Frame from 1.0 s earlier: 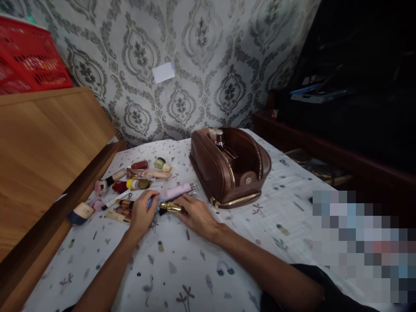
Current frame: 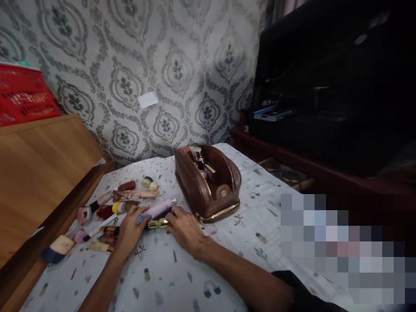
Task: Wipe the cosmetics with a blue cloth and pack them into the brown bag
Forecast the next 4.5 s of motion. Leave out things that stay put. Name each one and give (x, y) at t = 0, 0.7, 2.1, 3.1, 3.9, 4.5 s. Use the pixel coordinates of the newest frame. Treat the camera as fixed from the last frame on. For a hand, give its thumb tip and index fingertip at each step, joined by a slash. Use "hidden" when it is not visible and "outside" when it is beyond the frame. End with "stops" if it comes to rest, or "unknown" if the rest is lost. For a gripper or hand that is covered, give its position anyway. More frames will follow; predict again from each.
left hand: (147, 215)/(148, 209) (146, 217)/(146, 211) (141, 219)/(146, 216) (138, 217)/(143, 213) (111, 206)/(112, 199) (124, 200)/(133, 192)
right hand: (168, 227)/(167, 224) (168, 226)/(165, 226) (163, 232)/(157, 233) (161, 232)/(157, 234) (162, 232)/(157, 236) (164, 233)/(162, 240)

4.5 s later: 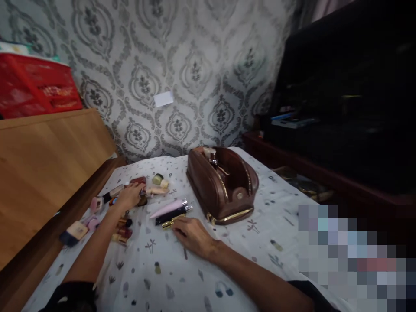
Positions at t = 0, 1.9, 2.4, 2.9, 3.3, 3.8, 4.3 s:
blue cloth: hidden hidden (115, 200) (115, 202) (123, 203) stops
gold cosmetic tube: (172, 223) (172, 221) (172, 221) (172, 221) (173, 221) (173, 221) (172, 214)

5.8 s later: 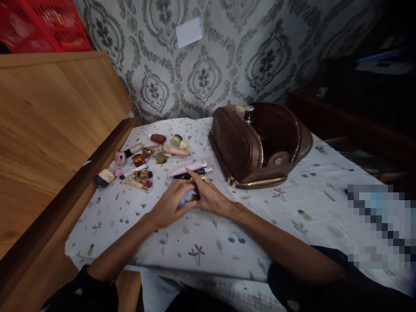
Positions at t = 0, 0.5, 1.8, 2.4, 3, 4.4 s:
blue cloth: (187, 198) (189, 191) hidden (140, 156) (171, 181) (191, 194)
small jar with yellow lid: (194, 196) hidden (161, 171) stops
red jar with gold lid: (138, 159) (138, 159) hidden (143, 154) (186, 197) (197, 197)
left hand: (191, 196)/(193, 186) (194, 192)/(191, 184) (150, 157)/(147, 153) (145, 158)/(142, 150) (177, 177)/(179, 172) (194, 201)/(193, 187)
right hand: (189, 203)/(185, 169) (189, 202)/(184, 170) (185, 202)/(180, 188) (186, 202)/(181, 191) (185, 210)/(181, 186) (190, 204)/(191, 193)

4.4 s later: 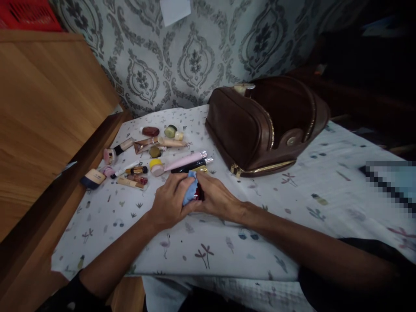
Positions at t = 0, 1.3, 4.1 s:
blue cloth: (190, 188) (176, 184) (224, 151)
red jar with gold lid: (198, 192) (185, 181) hidden
left hand: (195, 197)/(192, 180) (192, 196)/(180, 169) (226, 124)/(227, 130)
right hand: (190, 200)/(191, 188) (185, 192)/(186, 174) (263, 139)/(272, 96)

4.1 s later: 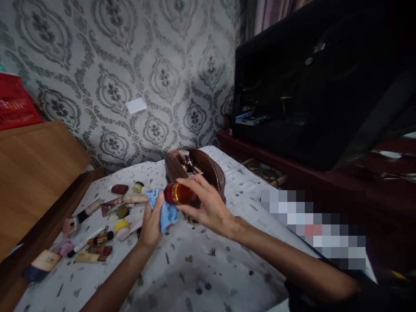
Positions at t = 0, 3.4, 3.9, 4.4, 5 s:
blue cloth: (165, 211) (201, 224) (201, 223) (200, 221) (201, 219)
red jar with gold lid: (180, 193) hidden (199, 184) stops
left hand: (162, 193)/(168, 193) (186, 228)/(199, 203) (187, 228)/(200, 201) (187, 223)/(201, 199) (186, 219)/(201, 197)

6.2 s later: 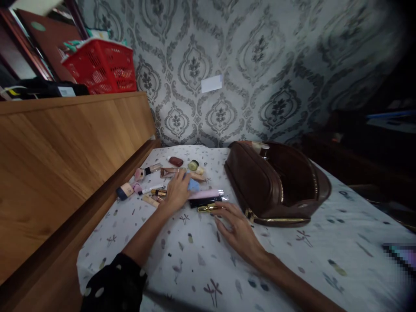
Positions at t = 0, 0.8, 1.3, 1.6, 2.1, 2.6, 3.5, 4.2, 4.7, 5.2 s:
blue cloth: (194, 185) (181, 169) (189, 195) (171, 183) (184, 187) (189, 186) hidden (145, 176) (152, 175) (209, 213)
shiny metallic squeeze tube: (169, 172) (199, 173) (212, 199) (187, 176) (198, 185) (203, 186) (195, 185) stops
round pink jar: (140, 174) (140, 174) (140, 174) (140, 174) (140, 174) (140, 174) hidden hidden (153, 167) (215, 214)
left hand: (185, 188)/(190, 175) (189, 159)/(187, 152) (197, 183)/(193, 180) (177, 170)/(171, 171) (179, 189)/(185, 178) (184, 190)/(187, 179) unknown
right hand: (219, 218)/(212, 216) (218, 211)/(218, 196) (221, 211)/(221, 196) (220, 213)/(218, 197) (215, 219)/(209, 211) (215, 217)/(209, 211) (216, 222)/(209, 221) (213, 228)/(210, 228) (213, 228)/(210, 228) (225, 219)/(212, 206)

